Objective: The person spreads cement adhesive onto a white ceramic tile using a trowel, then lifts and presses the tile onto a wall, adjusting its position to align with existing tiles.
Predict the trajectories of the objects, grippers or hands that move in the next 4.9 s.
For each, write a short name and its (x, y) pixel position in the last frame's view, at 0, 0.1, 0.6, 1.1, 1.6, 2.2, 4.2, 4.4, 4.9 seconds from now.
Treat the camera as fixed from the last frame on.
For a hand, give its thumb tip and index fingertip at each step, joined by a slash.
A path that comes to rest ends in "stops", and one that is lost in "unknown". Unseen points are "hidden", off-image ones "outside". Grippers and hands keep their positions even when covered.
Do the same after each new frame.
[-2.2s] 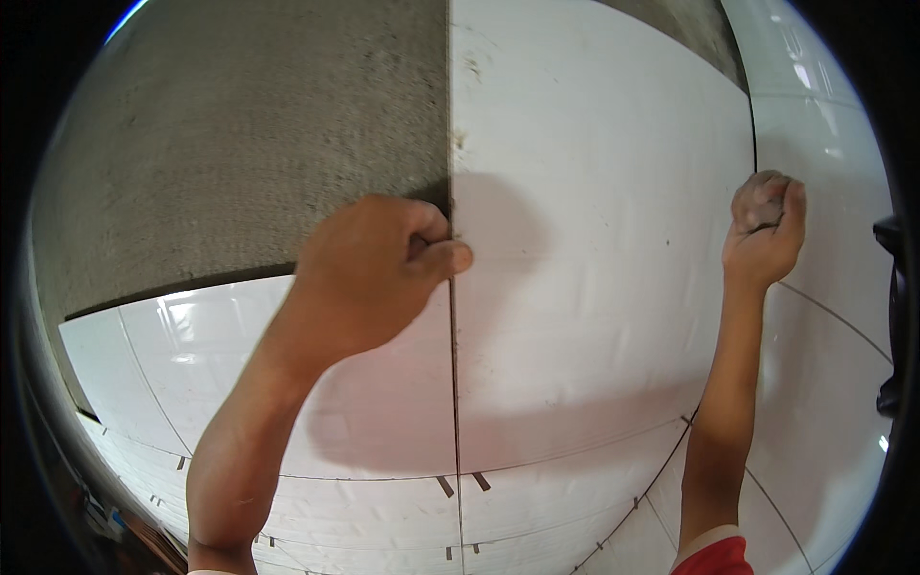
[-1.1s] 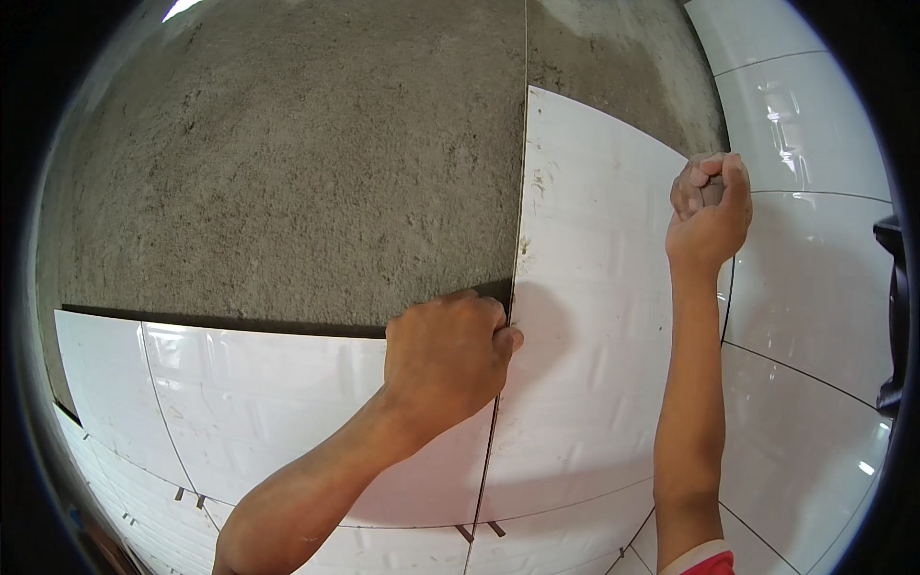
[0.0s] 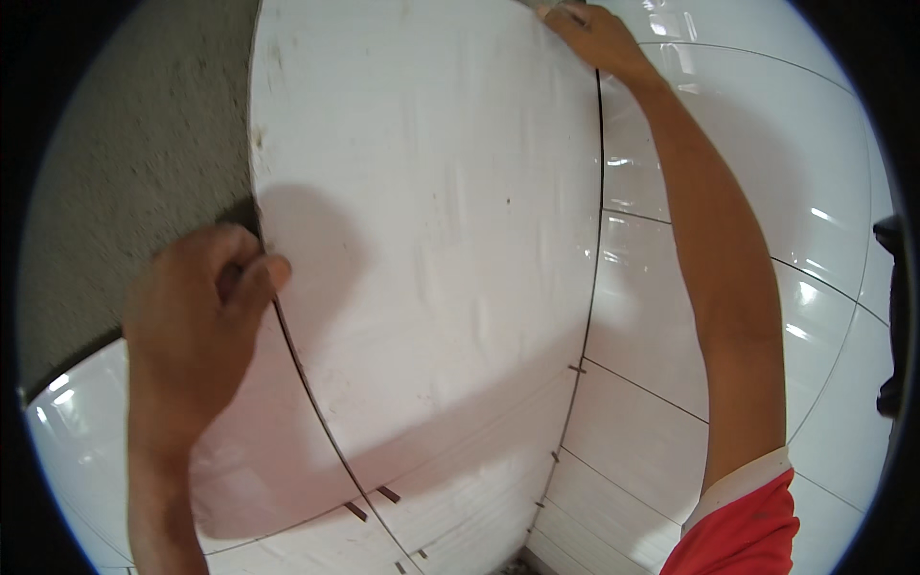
white ceramic wall tile: (431, 89) (424, 104) (416, 140) (422, 144) (428, 134) (429, 137) (432, 111) (431, 107) (435, 85)
left hand: (265, 270)/(243, 297) (261, 266)/(241, 295) (277, 240)/(245, 268) (283, 246)/(248, 276) (274, 252)/(238, 289) (273, 251)/(233, 273) (270, 273)/(250, 298) (269, 270)/(250, 298) (291, 265)/(266, 287)
right hand: (540, 16)/(553, 19) (547, 17)/(560, 19) (553, 27)/(564, 33) (557, 45)/(563, 29) (561, 68)/(559, 26) (557, 63)/(554, 27) (550, 42)/(553, 38) (546, 38)/(555, 33) (520, 17)/(535, 14)

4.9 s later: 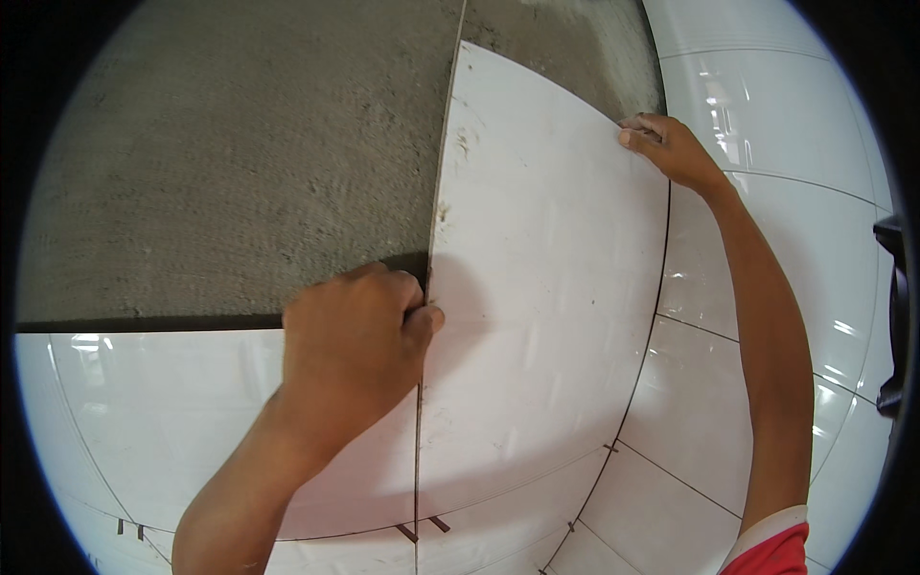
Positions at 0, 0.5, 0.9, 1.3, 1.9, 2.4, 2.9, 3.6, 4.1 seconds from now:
white ceramic wall tile: (558, 194) (563, 194) (566, 191) (563, 189) (559, 205) (574, 223) (580, 209) (569, 202) (577, 199)
left hand: (428, 317)/(400, 329) (424, 315)/(400, 328) (423, 311)/(406, 326) (420, 310)/(404, 314) (419, 275)/(416, 281) (427, 294)/(406, 287) (407, 294)/(387, 290) (395, 306)/(375, 311) (408, 309)/(379, 322)
right hand: (619, 137)/(626, 131) (589, 117)/(603, 123) (591, 116)/(605, 123) (599, 120)/(609, 115) (630, 505)/(629, 493) outside outside (626, 309)/(636, 286) (627, 181)/(614, 183)

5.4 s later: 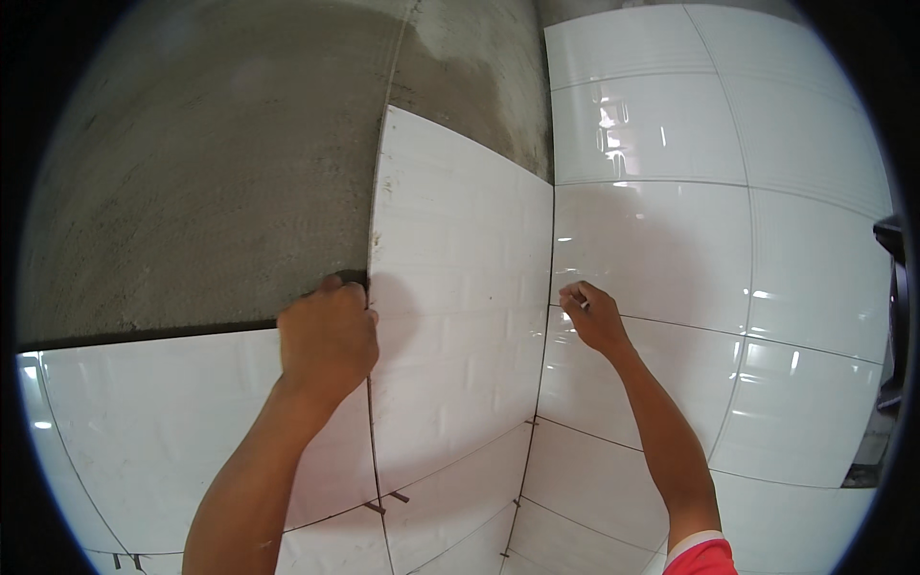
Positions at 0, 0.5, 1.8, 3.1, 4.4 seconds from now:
white ceramic wall tile: (467, 223) (457, 219) (433, 226) (473, 224) (480, 217)
left hand: (365, 315)/(351, 320) (379, 322)/(374, 317) (385, 315)/(382, 319) (359, 308)/(341, 312) (354, 281)/(343, 269)
right hand: (565, 298)/(565, 295) (681, 336)/(675, 309) (614, 259)/(597, 212) (751, 285)/(730, 233) (728, 294)/(726, 244)

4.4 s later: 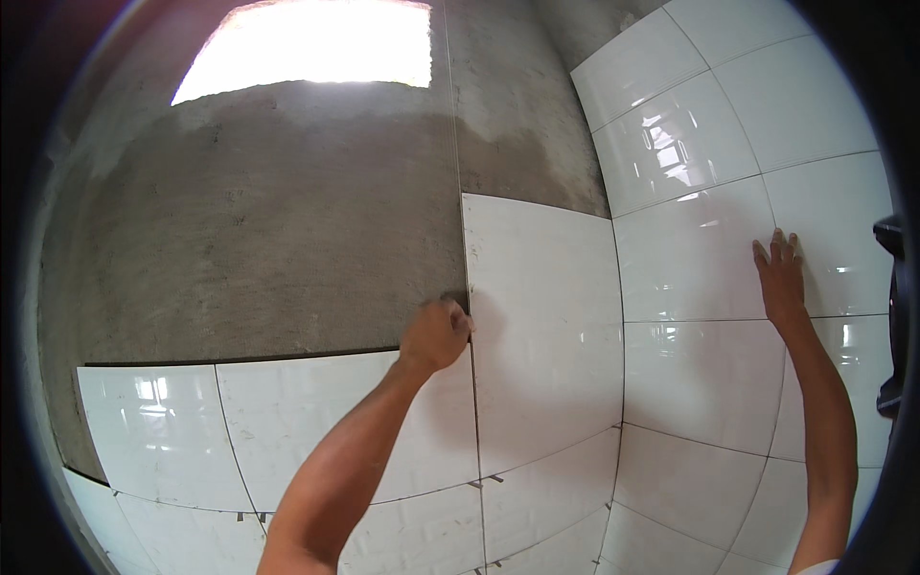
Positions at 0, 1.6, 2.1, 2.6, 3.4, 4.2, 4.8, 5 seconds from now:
white ceramic wall tile: (546, 263) hidden hidden (540, 285) (543, 277) (546, 303) (546, 274) (547, 273)

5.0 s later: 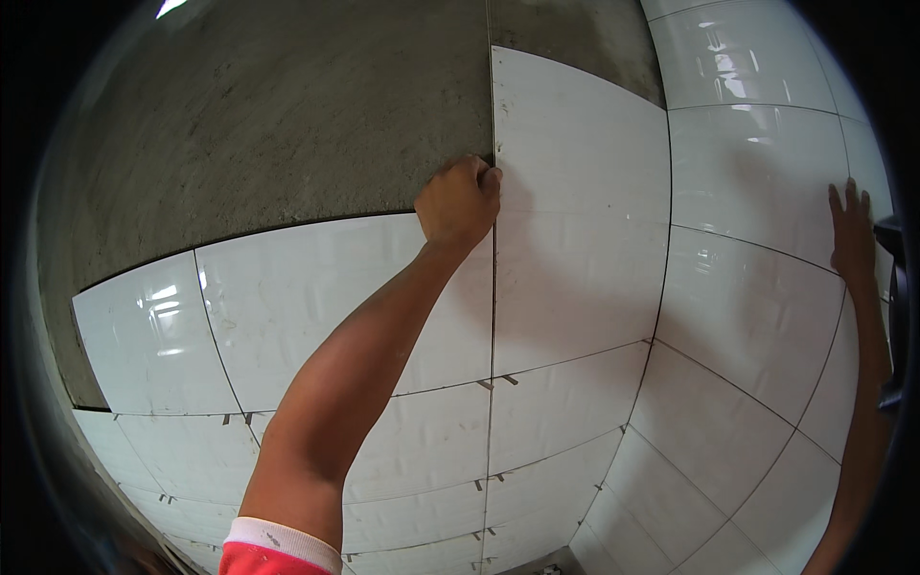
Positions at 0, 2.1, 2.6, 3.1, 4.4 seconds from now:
left hand: (495, 171)/(483, 180) (484, 29)/(484, 47) (466, 203)/(448, 208) (470, 205)/(447, 207) (476, 213)/(453, 214)

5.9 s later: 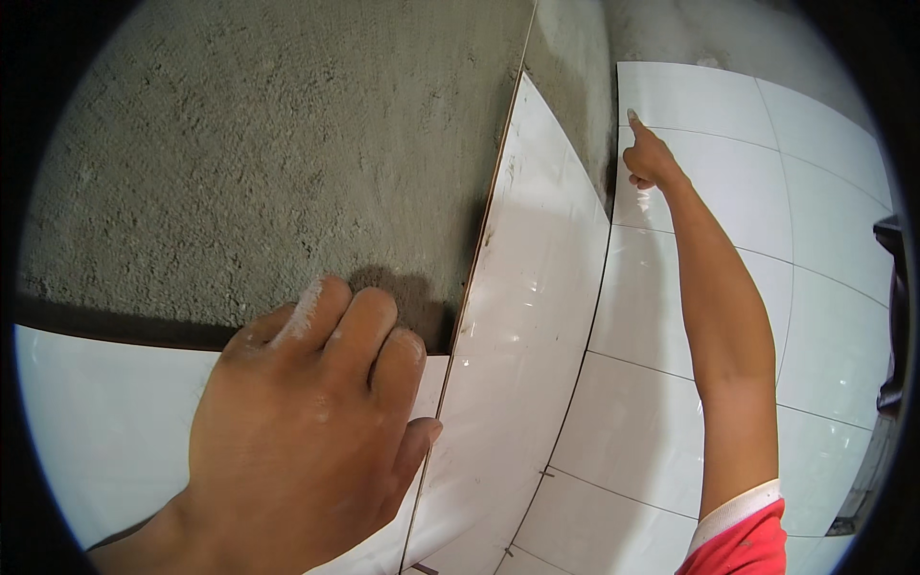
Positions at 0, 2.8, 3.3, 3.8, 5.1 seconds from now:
white ceramic wall tile: (543, 244) (543, 244) (543, 244) (543, 244) (561, 231)

